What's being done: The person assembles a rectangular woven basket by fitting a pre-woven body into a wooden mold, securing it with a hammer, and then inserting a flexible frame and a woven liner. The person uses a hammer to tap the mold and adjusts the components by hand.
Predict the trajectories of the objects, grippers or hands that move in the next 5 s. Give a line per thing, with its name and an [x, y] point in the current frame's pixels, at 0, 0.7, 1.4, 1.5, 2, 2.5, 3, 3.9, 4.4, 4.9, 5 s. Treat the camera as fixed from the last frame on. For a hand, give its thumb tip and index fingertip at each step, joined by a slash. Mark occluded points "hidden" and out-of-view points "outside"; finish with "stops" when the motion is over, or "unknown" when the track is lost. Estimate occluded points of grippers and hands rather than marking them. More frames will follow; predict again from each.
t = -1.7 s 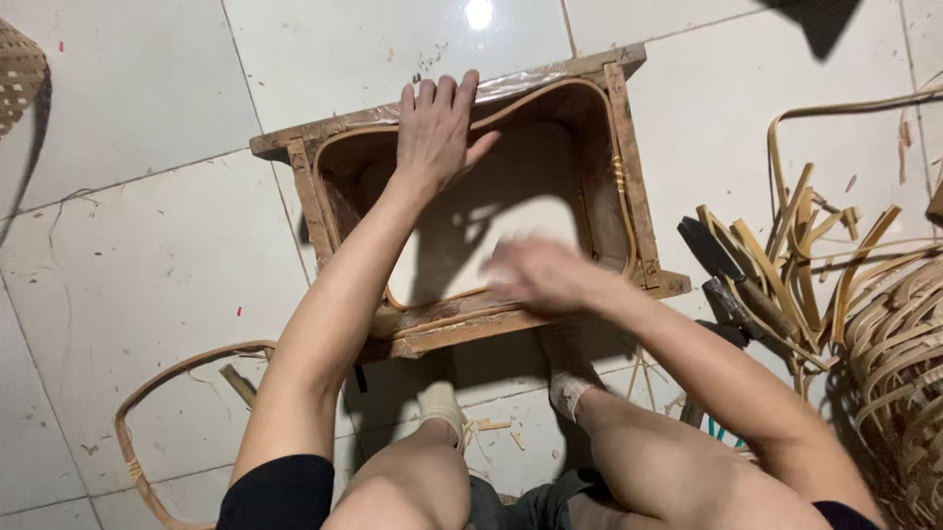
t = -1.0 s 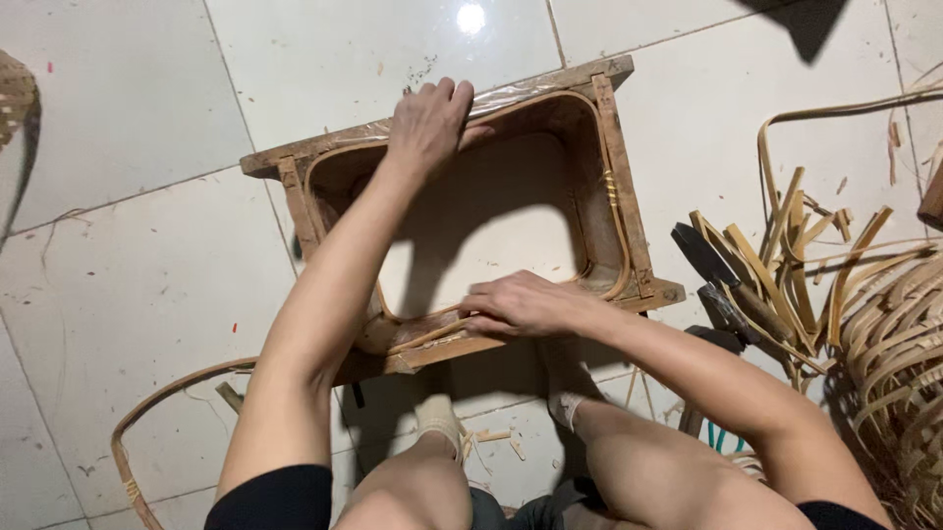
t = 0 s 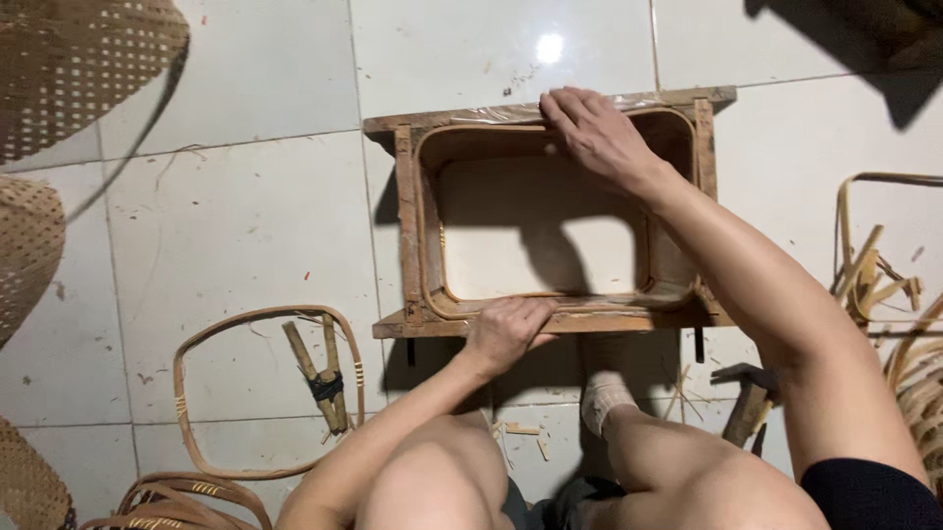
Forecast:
woven bamboo band: [85, 66] [85, 66] [14, 68] [26, 78] [319, 121] [548, 184] [548, 195] [433, 161] [543, 219] [573, 217] [572, 219]
left hand: [553, 343]/[548, 306] [422, 173]/[422, 134] [67, 82]/[47, 73] [96, 96]/[104, 101] [318, 169]/[324, 157] [510, 301]/[525, 289] [533, 163]/[527, 132] [78, 221]/[84, 137] [325, 254]/[329, 214] [458, 252]/[436, 191] [455, 249]/[430, 193]
right hand: [557, 133]/[548, 85] [630, 162]/[613, 119] [753, 226]/[744, 184] [751, 227]/[744, 188] [770, 199]/[797, 155] [623, 87]/[614, 33] [566, 182]/[572, 154] [515, 171]/[505, 158] [586, 205]/[560, 186] [623, 200]/[597, 179] [616, 205]/[590, 184]

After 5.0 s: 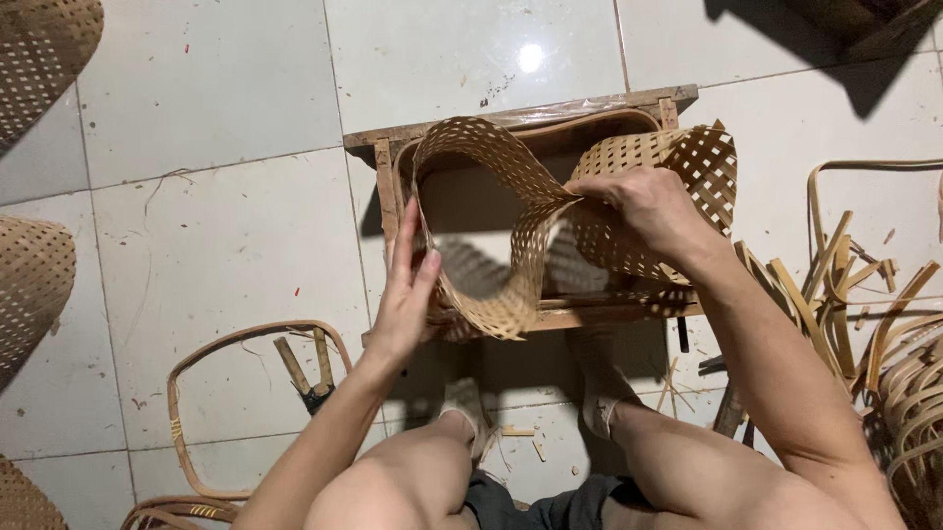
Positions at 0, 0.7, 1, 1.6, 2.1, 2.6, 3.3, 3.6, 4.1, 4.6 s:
woven bamboo band: [553, 221] [540, 228] [540, 231] [543, 231] [533, 221] [525, 218] [531, 223] [534, 224] [539, 226] [525, 224]
left hand: [440, 256]/[414, 203] [426, 217]/[403, 208] [471, 226]/[415, 177] [508, 227]/[512, 216] [509, 221]/[511, 218] [537, 246]/[533, 203] [421, 319]/[419, 313] [415, 321]/[417, 321] [407, 319]/[403, 325] [530, 315]/[546, 294]
right hand: [596, 205]/[570, 186] [555, 200]/[539, 201] [534, 208]/[518, 206] [564, 218]/[525, 202] [670, 236]/[662, 198] [651, 214]/[646, 183] [541, 309]/[529, 299] [561, 293]/[522, 278] [578, 299]/[553, 300] [629, 338]/[608, 278]

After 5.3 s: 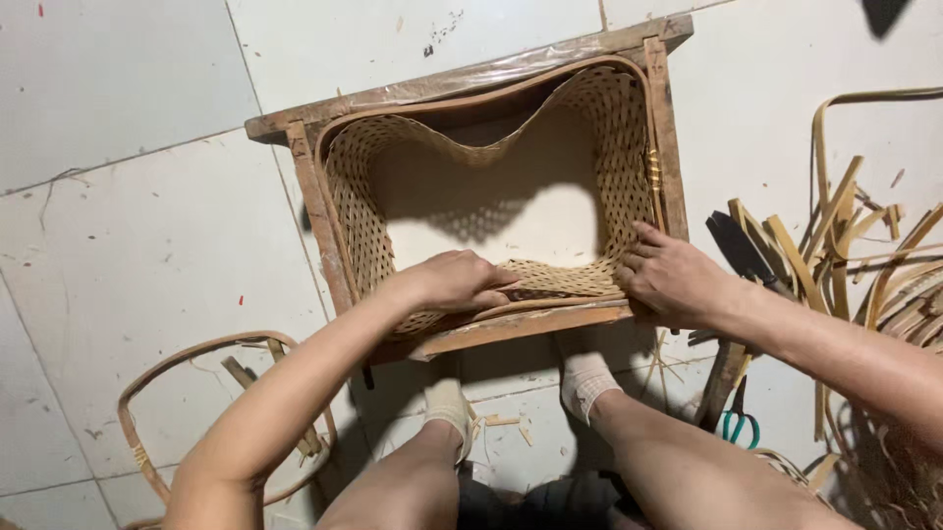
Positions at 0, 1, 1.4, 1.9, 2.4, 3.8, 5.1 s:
woven bamboo band: [494, 196] [503, 201] [516, 199] [498, 197] [492, 196] [505, 207] [494, 205]
left hand: [512, 297]/[523, 275] [383, 149]/[337, 45] [362, 142]/[349, 96] [443, 314]/[434, 277] [495, 275]/[522, 260] [484, 75]/[487, 63] [493, 82]/[476, 71]
right hand: [634, 315]/[619, 267] [481, 126]/[469, 119] [488, 126]/[483, 128] [513, 260]/[507, 243] [641, 290]/[606, 253] [535, 70]/[518, 62] [469, 152]/[449, 137]

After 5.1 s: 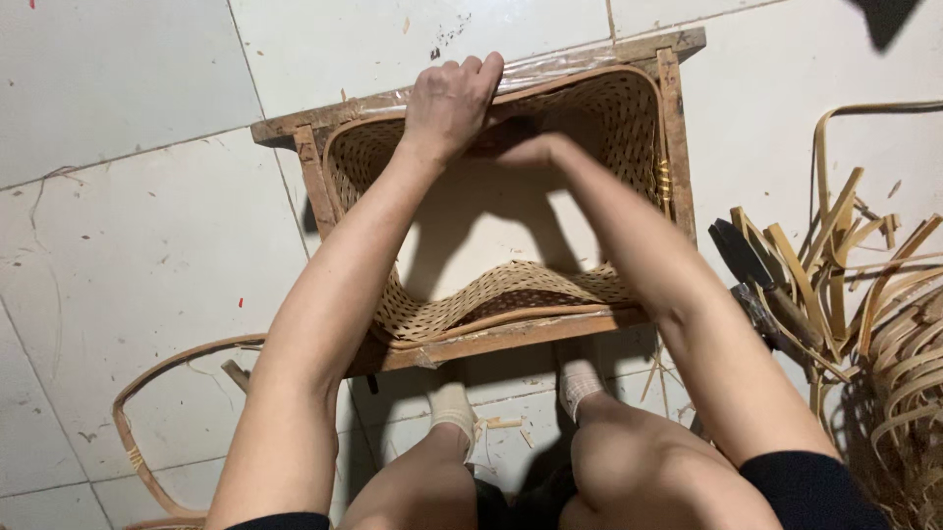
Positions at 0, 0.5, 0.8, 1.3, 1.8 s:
woven bamboo band: [498, 209] [508, 202] [519, 200] [507, 204] [496, 212]
left hand: [497, 84]/[480, 73] [549, 343]/[536, 256] [535, 340]/[545, 288] [544, 221]/[522, 140] [505, 117]/[478, 72]
right hand: [472, 154]/[451, 138] [494, 266]/[479, 256] [515, 299]/[489, 291] [483, 237]/[465, 226] [455, 151]/[459, 150]

